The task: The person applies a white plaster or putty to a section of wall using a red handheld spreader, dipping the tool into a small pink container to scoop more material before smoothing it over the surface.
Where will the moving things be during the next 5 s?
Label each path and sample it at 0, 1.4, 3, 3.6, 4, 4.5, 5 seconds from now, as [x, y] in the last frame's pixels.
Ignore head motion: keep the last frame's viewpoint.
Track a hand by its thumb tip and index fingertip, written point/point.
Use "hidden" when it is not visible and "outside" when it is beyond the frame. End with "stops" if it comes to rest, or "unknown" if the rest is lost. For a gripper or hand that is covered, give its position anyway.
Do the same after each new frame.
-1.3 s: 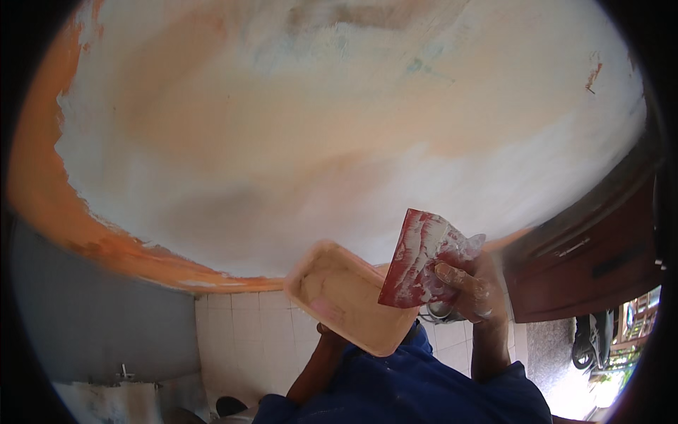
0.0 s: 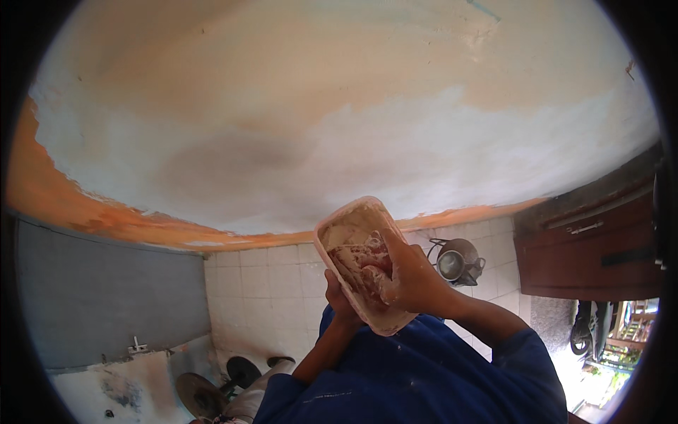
red plastic putty spreader: [362, 263] [398, 246] hidden hidden [437, 40] outside outside
pink container of putty: [363, 265] [363, 255] [337, 196] [384, 165] [375, 167] stops
left hand: [323, 268]/[358, 242] [330, 258]/[357, 234] [345, 238]/[348, 206] [414, 204]/[394, 170] [400, 204]/[376, 167] stops
right hand: [373, 273]/[376, 233] [417, 232]/[405, 216] unknown

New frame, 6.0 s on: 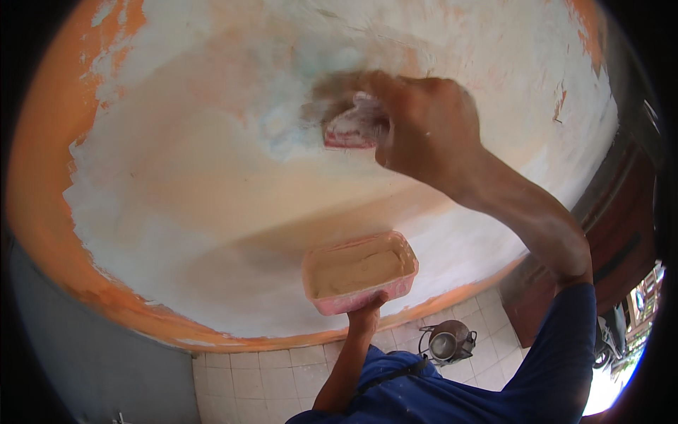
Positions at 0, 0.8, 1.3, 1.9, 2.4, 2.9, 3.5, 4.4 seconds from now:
red plastic putty spreader: [355, 124] [355, 49] [452, 53] [382, 116] [415, 69] [375, 118] [381, 81] [380, 84]
right hand: [380, 119]/[364, 86] [390, 54]/[389, 25] [464, 86]/[446, 36] [368, 161]/[359, 113] [414, 121]/[399, 59] [362, 162]/[353, 114] [370, 126]/[356, 67] [381, 130]/[362, 77]

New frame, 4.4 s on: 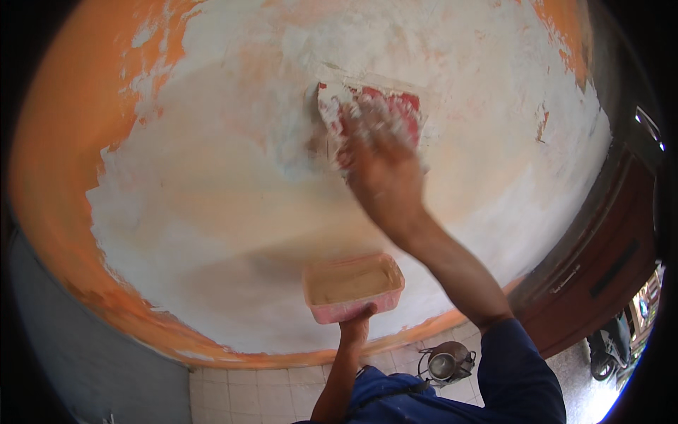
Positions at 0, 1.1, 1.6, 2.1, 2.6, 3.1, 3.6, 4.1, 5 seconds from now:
red plastic putty spreader: [367, 122] [331, 199] [313, 167] [312, 102] [315, 134] [300, 173] [365, 178] [322, 109] [299, 36]
pink container of putty: [353, 288] [340, 292] [347, 292] [353, 289] [351, 289] [351, 290] [347, 291] [340, 293] [340, 294]
left hand: [374, 306]/[351, 285] [368, 307]/[350, 286] [373, 310]/[352, 285] [375, 309]/[354, 285] [371, 307]/[352, 284] [373, 310]/[352, 286] [367, 313]/[344, 287] [361, 317]/[339, 292] [361, 318]/[339, 294]
right hand: [368, 159]/[352, 117] [335, 225]/[327, 184] [297, 204]/[292, 167] [291, 146]/[290, 103] [307, 179]/[302, 125] [317, 211]/[301, 160] [408, 167]/[401, 174] [336, 87]/[332, 81] outside

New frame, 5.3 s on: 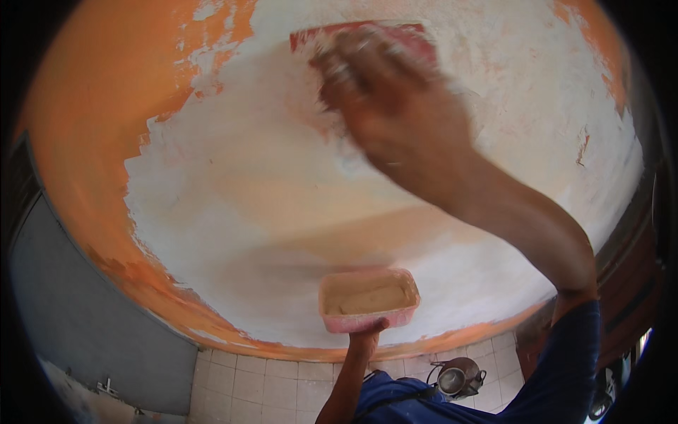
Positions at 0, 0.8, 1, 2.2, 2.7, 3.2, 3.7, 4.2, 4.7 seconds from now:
red plastic putty spreader: [366, 48] [373, 110] [374, 123] hidden [402, 137] [415, 198] [418, 190] [435, 219] [462, 188]
left hand: [387, 323]/[367, 297] [388, 318]/[364, 287] [386, 318]/[364, 288] [386, 316]/[365, 287] [385, 315]/[361, 284] [383, 320]/[362, 290] stops
right hand: [356, 91]/[337, 61] [341, 57]/[343, 53] [345, 157]/[343, 142] [359, 75]/[356, 70] [431, 168]/[418, 148] [391, 226]/[391, 201] [438, 237]/[434, 198] [415, 250]/[417, 226] [448, 224]/[449, 194]

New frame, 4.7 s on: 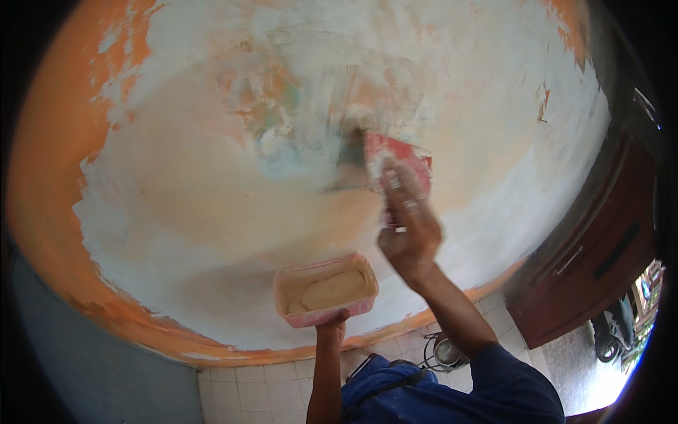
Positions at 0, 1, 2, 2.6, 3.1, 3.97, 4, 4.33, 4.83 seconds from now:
red plastic putty spreader: [397, 170] [354, 218] [382, 211] [348, 267] [340, 273] [376, 163] [367, 163] [332, 236] [358, 162]
pink container of putty: [325, 290] [326, 297] [339, 299] [335, 300] [338, 299] stops
left hand: [348, 315]/[321, 287] [352, 321]/[330, 294] [358, 323]/[337, 296] [355, 318]/[336, 292] unknown
right hand: [390, 211]/[381, 181] [352, 252]/[340, 233] [374, 248]/[365, 227] [354, 289]/[345, 274] [350, 294]/[336, 277] [370, 210]/[362, 191] [358, 207]/[350, 189] [333, 276]/[320, 260] [350, 199]/[336, 184]

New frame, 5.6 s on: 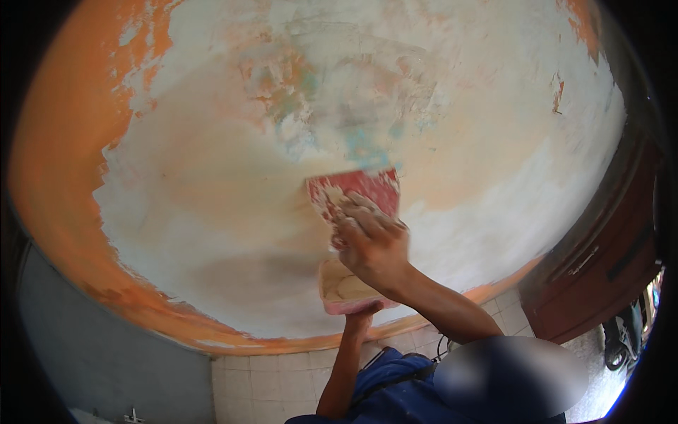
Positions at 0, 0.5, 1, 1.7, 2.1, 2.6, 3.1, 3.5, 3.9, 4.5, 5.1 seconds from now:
red plastic putty spreader: [355, 199] [373, 196] [406, 161] [362, 186] [369, 249] [379, 239] [458, 158] [439, 218] [429, 210] [426, 203] [421, 169]
pink container of putty: [359, 284] hidden hidden hidden hidden [357, 287] [360, 285] [355, 284] [356, 287] [360, 297] [357, 301]
right hand: [344, 235]/[341, 215] [365, 229]/[354, 212] [408, 192]/[405, 175] [356, 217]/[347, 204] [376, 275]/[370, 266] [382, 265]/[374, 258] [449, 183]/[445, 174] [443, 239]/[442, 238] [419, 236]/[419, 224] [415, 230]/[413, 222] [410, 201]/[406, 194]

